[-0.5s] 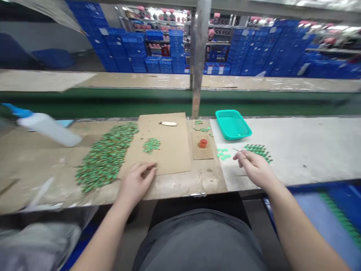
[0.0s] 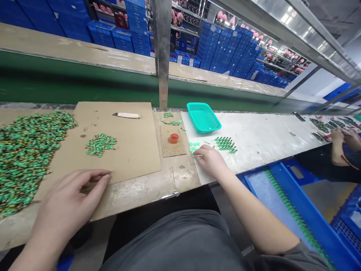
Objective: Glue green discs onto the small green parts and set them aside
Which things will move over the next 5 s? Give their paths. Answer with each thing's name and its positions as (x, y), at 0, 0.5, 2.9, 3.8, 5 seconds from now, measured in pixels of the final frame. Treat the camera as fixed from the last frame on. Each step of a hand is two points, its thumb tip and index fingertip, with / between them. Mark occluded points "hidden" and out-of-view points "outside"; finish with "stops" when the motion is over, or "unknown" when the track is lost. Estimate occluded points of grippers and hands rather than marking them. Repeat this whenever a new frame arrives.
thin wooden glue applicator: (197, 155) (222, 151) (189, 124) (199, 161) (200, 157)
right hand: (196, 156)/(190, 157) (223, 140)/(207, 148) (180, 125)/(186, 132) (179, 162)/(182, 167) (182, 159)/(184, 163)

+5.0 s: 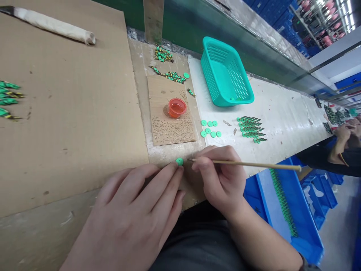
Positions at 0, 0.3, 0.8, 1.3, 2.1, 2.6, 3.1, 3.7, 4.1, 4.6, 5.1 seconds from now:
thin wooden glue applicator: (243, 163) (247, 81) (201, 69) (203, 67) (202, 71) (249, 126) (231, 162) (228, 160) (239, 154) (209, 185) (207, 187)
small green and gold part: hidden outside outside outside outside outside outside outside outside outside (56, 181)
left hand: (176, 192)/(182, 175) (175, 191)/(183, 172) (177, 187)/(184, 169) (176, 189)/(184, 169) (176, 189)/(183, 167) (177, 195)/(183, 170) (174, 195)/(183, 174) (171, 196)/(186, 171) (173, 191)/(182, 170) (180, 190)/(188, 172) outside
right hand: (198, 159)/(201, 166) (197, 87)/(204, 109) (170, 74)/(190, 101) (170, 73)/(190, 102) (172, 78)/(190, 103) (200, 123)/(203, 141) (189, 160)/(193, 172) (190, 157)/(193, 170) (207, 151)/(201, 159) (191, 168)/(180, 171) (188, 174)/(181, 178)

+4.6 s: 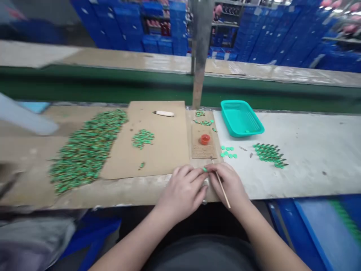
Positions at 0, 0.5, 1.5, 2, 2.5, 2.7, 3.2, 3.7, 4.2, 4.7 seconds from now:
thin wooden glue applicator: (221, 184) (219, 185) (227, 171) (216, 169) (201, 173) (203, 172) (236, 163) (237, 171) (238, 180) (229, 158)
small green and gold part: (142, 166) (157, 168) (192, 174) (187, 169) (159, 168) (174, 171) (200, 172) (200, 173) (204, 176) (204, 175)
left hand: (203, 185)/(208, 176) (137, 167)/(138, 165) (194, 171)/(186, 174) (188, 167)/(182, 168) (156, 162)/(153, 165) (175, 168)/(170, 171) (200, 172)/(199, 175) (201, 172)/(199, 175) (206, 177)/(204, 179) (207, 174)/(202, 174)
right hand: (209, 172)/(203, 172) (208, 175)/(203, 176) (225, 170)/(218, 166) (216, 172)/(210, 171) (199, 178)/(198, 175) (202, 174)/(203, 175) (234, 166)/(228, 177) (230, 171)/(233, 183) (231, 185)/(229, 191) (207, 170)/(215, 179)

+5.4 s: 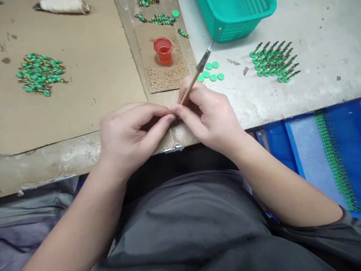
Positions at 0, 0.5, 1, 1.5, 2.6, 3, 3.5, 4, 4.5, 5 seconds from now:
thin wooden glue applicator: (196, 76) (208, 90) (203, 97) (185, 111) (234, 118) (305, 136) (306, 130) (308, 131) (322, 123) (312, 136)
small green and gold part: (174, 116) (173, 116) (173, 119) hidden (198, 80) hidden hidden hidden hidden hidden
green disc: (173, 119) (175, 119) (175, 121) hidden (191, 100) hidden hidden hidden hidden hidden
left hand: (171, 115)/(171, 117) (168, 114)/(171, 118) (171, 113)/(171, 117) (168, 115)/(171, 119) (206, 65)/(193, 86) (293, 53)/(278, 64) (281, 58)/(267, 67) (286, 51)/(268, 61) (214, 70)/(208, 72) (167, 115)/(165, 126)
right hand: (173, 104)/(178, 115) (179, 103)/(187, 115) (176, 114)/(176, 120) (170, 114)/(164, 116) (219, 119)/(216, 129) (293, 133)/(287, 140) (299, 128)/(294, 133) (301, 128)/(296, 134) (316, 127)/(307, 141) (305, 141)/(284, 134)

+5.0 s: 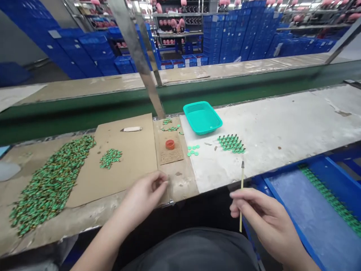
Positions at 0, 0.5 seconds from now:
thin wooden glue applicator: (242, 194) (197, 161)
left hand: (170, 180)/(169, 186) (154, 188)/(159, 186)
right hand: (237, 198)/(231, 193) (195, 156)/(193, 164)

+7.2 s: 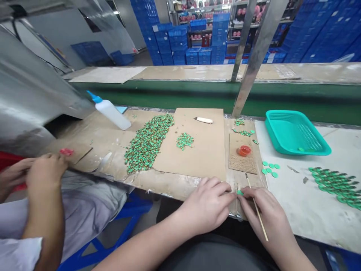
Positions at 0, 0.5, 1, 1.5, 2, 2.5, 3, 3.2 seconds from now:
thin wooden glue applicator: (257, 207) (261, 207) (265, 206) (285, 212) (290, 183) (275, 185) (274, 186) (266, 185)
small green and gold part: hidden hidden (225, 189) (256, 208) (242, 182) (242, 183) (245, 186) hidden
left hand: (225, 204)/(235, 198) (156, 152)/(155, 153) (222, 189)/(224, 179) (249, 205)/(258, 211) (239, 182)/(240, 185) (239, 184)/(241, 187) (242, 188)/(243, 190) (243, 187)/(242, 189)
right hand: (241, 196)/(241, 198) (244, 195)/(245, 199) (240, 201)/(243, 198) (262, 211)/(262, 207) (283, 186)/(287, 181) (266, 189)/(261, 194) (257, 188)/(252, 196) (251, 186)/(244, 192)

